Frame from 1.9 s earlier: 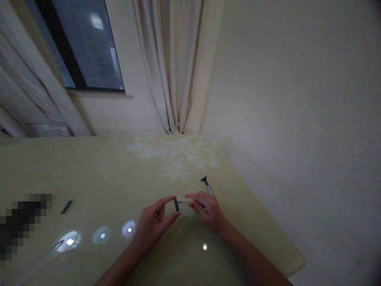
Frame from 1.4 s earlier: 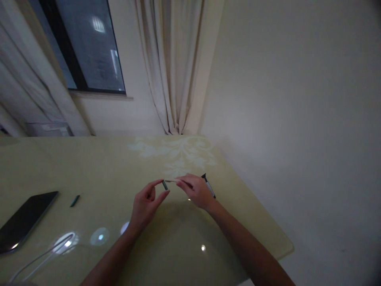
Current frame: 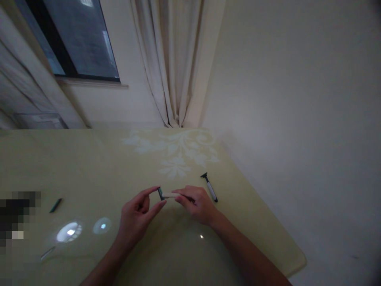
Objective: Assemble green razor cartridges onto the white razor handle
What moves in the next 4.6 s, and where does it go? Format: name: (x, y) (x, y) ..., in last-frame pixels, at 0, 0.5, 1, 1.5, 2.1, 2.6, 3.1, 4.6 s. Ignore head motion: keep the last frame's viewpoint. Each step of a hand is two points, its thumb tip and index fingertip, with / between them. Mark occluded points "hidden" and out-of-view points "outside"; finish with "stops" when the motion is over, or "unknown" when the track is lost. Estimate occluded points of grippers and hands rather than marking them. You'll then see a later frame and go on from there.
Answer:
green razor cartridge: (161, 194) (163, 197) (165, 198) (165, 198) (167, 199) stops
left hand: (162, 200)/(157, 187) (165, 203)/(159, 190) (166, 205)/(162, 191) (166, 204)/(162, 191) (167, 205)/(162, 192) stops

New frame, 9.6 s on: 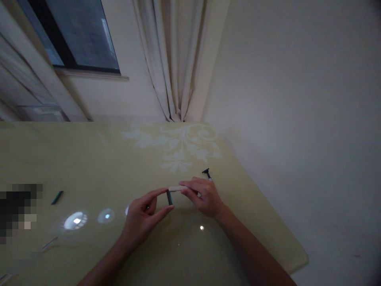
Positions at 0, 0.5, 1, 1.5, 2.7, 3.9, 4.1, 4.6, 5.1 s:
white toothbrush: (185, 188) (180, 194) (180, 194) (181, 193) (179, 195) (184, 191) (180, 198) (184, 192) (180, 198)

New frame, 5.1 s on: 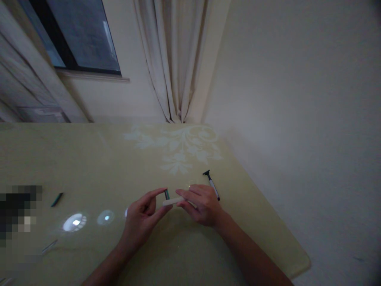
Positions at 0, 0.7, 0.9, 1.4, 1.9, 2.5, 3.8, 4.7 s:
white toothbrush: (180, 200) (181, 198) (184, 195) (181, 200) (180, 200) (180, 198) (186, 190) (180, 199)
right hand: (180, 201)/(178, 191) (179, 202)/(178, 190) (181, 201)/(179, 189) (179, 204)/(177, 192) (178, 204)/(177, 192) (180, 200)/(178, 189) (182, 194)/(180, 185) (179, 201)/(176, 190)

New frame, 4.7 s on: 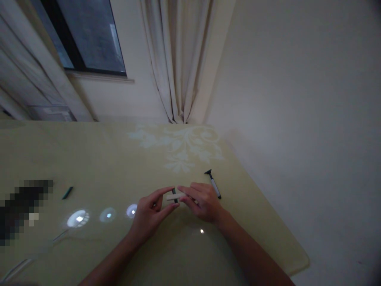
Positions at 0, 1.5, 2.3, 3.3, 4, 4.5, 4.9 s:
white toothbrush: (183, 196) (186, 193) (190, 189) (188, 194) (181, 199) (182, 193) (181, 196)

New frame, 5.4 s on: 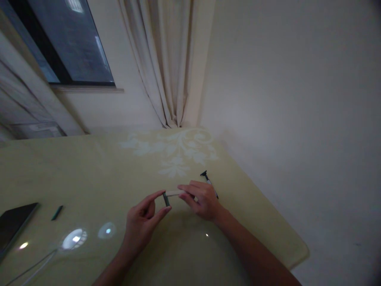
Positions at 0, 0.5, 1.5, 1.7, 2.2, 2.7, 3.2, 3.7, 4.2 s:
white toothbrush: (182, 192) (178, 199) (182, 197) (178, 200) (179, 199) (183, 193) (179, 199) (183, 192) (182, 194)

